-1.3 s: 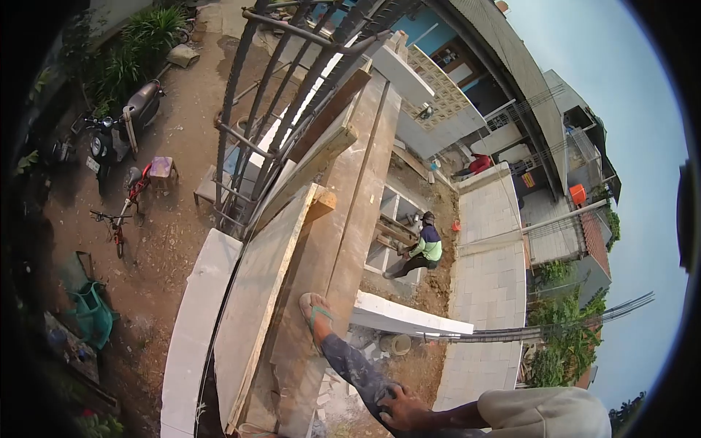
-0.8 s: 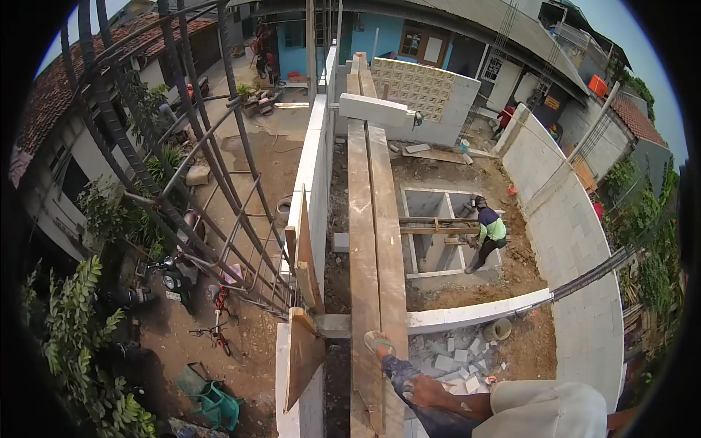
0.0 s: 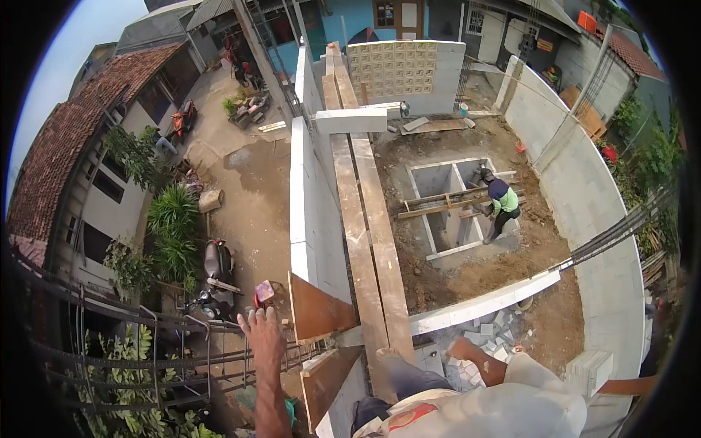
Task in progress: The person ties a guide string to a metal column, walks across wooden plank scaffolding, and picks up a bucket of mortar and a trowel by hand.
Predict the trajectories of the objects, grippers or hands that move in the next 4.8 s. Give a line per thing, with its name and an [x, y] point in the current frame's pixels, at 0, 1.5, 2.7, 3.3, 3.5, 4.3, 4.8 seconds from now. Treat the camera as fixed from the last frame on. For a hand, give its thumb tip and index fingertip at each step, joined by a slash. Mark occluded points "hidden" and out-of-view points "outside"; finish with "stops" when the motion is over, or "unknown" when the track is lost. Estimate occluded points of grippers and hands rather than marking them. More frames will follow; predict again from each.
left hand: [282, 324]/[271, 310] [320, 224]/[318, 224] [310, 121]/[312, 126] [295, 70]/[295, 71] [293, 60]/[293, 62] [288, 49]/[280, 57] [276, 61]/[279, 68]
right hand: [446, 353]/[452, 354] [427, 250]/[427, 246] [359, 88]/[360, 89] [373, 65]/[376, 66] [376, 70]/[377, 72] [362, 63]/[363, 65] [358, 39]/[359, 40]

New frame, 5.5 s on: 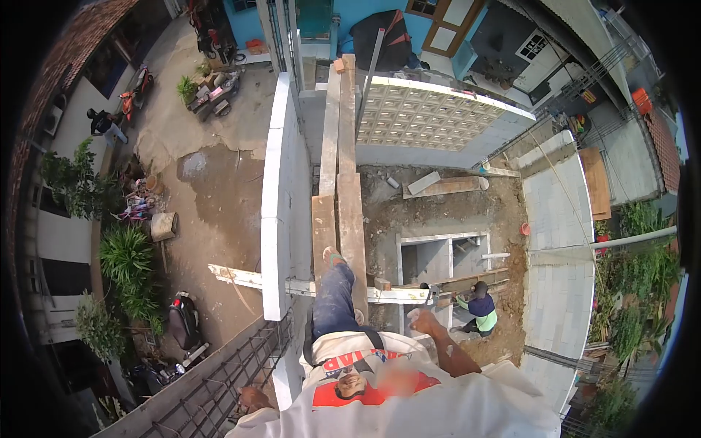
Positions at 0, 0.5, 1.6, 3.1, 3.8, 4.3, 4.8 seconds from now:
left hand: [248, 380]/[245, 386] [250, 379]/[245, 385] [267, 286]/[273, 289] [320, 59]/[314, 69] [318, 55]/[319, 62] [302, 74]/[301, 77] [302, 75]/[303, 78]
right hand: [409, 323]/[409, 314] [416, 220]/[415, 214] [436, 168]/[437, 172] [352, 39]/[365, 41] [332, 35]/[336, 37] [299, 73]/[294, 69] [297, 74]/[296, 74]

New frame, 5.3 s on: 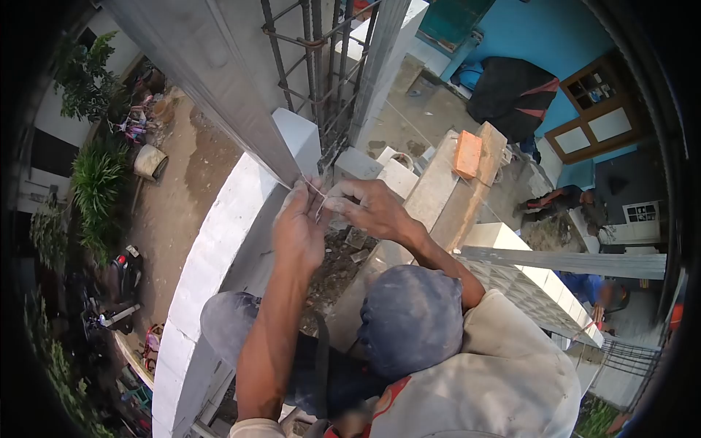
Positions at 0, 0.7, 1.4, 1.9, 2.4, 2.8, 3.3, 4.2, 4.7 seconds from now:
thin white guide string: [317, 191] [320, 184] [328, 158] [355, 96] [349, 76] [343, 89] [336, 148] [54, 220] [50, 251]
left hand: [298, 184]/[309, 179] [301, 203]/[307, 202] [378, 277]/[372, 274] [347, 209]/[344, 200] [261, 177]/[244, 163] [243, 184]/[235, 173] [210, 149]/[205, 150] unknown
right hand: [332, 205]/[343, 207] [344, 183]/[343, 186] [364, 151]/[348, 150] [408, 75]/[408, 74] [411, 49]/[413, 45] [426, 53]/[422, 51] [434, 166]/[435, 164] outside/[141, 2] unknown

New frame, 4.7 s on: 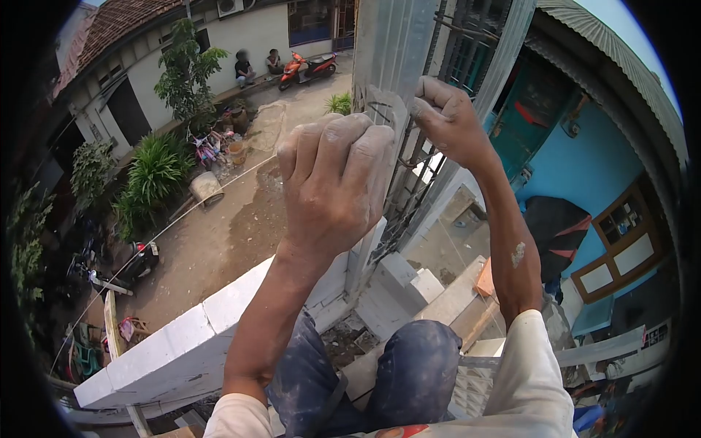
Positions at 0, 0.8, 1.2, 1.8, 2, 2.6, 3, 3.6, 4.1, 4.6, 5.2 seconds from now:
thin white guide string: [243, 175] [226, 174] [120, 246] [99, 281] [91, 287] [120, 282] [105, 262] [125, 276] [121, 272] [107, 295] [273, 162]
left hand: [378, 147]/[381, 138] [397, 134]/[375, 97] [385, 144]/[366, 101] [92, 291]/[106, 245] [59, 349]/[62, 331] [59, 364]/[58, 347] unknown
right hand: [406, 99]/[404, 107] [420, 87]/[419, 76] [416, 94]/[422, 83] [412, 98]/[411, 88] [437, 97]/[438, 93] [292, 366]/[286, 370] [298, 374]/[295, 379] [286, 379]/[284, 384] [284, 379]/[283, 386] [338, 240]/[334, 239] [418, 105]/[421, 97]

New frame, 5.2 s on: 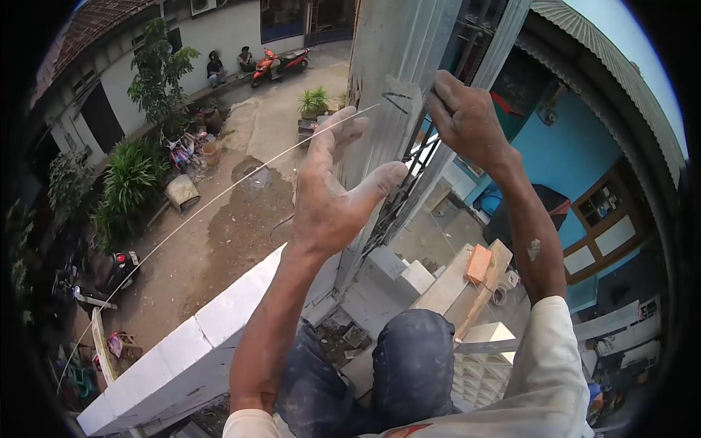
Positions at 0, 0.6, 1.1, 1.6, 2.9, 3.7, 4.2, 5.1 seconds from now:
thin white guide string: [274, 159] [280, 146] [279, 135] [276, 137] [245, 158] [415, 98] [383, 171] [450, 88]
left hand: [399, 173]/[352, 121] [422, 126]/[404, 97] [423, 129]/[402, 95] [420, 127]/[393, 92] [381, 172]/[369, 148] [393, 82]/[371, 78] [374, 68]/[350, 67] [384, 68]/[351, 78]
right hand: [430, 98]/[432, 90] [442, 84]/[438, 75] [453, 79]/[451, 70] [462, 85]/[459, 77] [343, 117]/[359, 115] [302, 141]/[312, 112] [478, 193]/[461, 185] [471, 112]/[470, 107]

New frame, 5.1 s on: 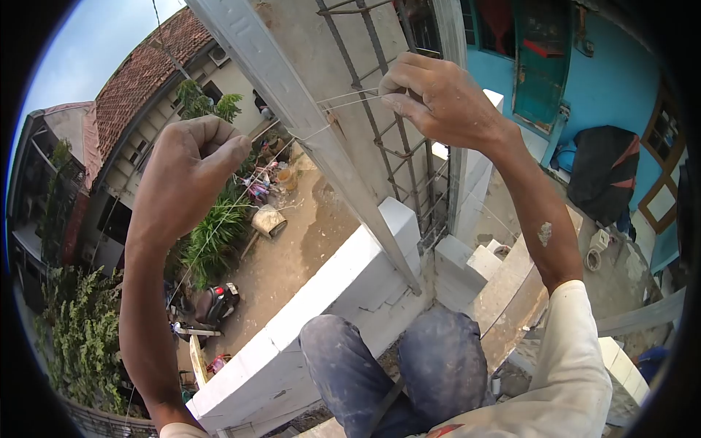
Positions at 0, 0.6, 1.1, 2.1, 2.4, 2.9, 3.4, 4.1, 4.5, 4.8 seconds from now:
thin white guide string: [334, 103] [284, 151] [257, 166] [263, 165] [265, 165] [263, 167] [266, 164] [263, 165] [268, 163] [272, 158]
left hand: [244, 145]/[233, 161] [331, 162]/[355, 151] [319, 162]/[333, 162] [343, 206]/[316, 173] [334, 198]/[313, 173] [311, 189]/[325, 189] [314, 192]/[325, 189] [298, 189]/[314, 192] [305, 189]/[335, 190] [276, 195]/[303, 186]
right hand: [393, 102]/[394, 97] [371, 211]/[369, 206] [366, 229]/[352, 202] [303, 175]/[325, 168] [304, 174]/[331, 165] [300, 165]/[324, 171] [305, 166]/[314, 170] [293, 164]/[311, 176] [303, 176]/[299, 183] [311, 174]/[329, 164]

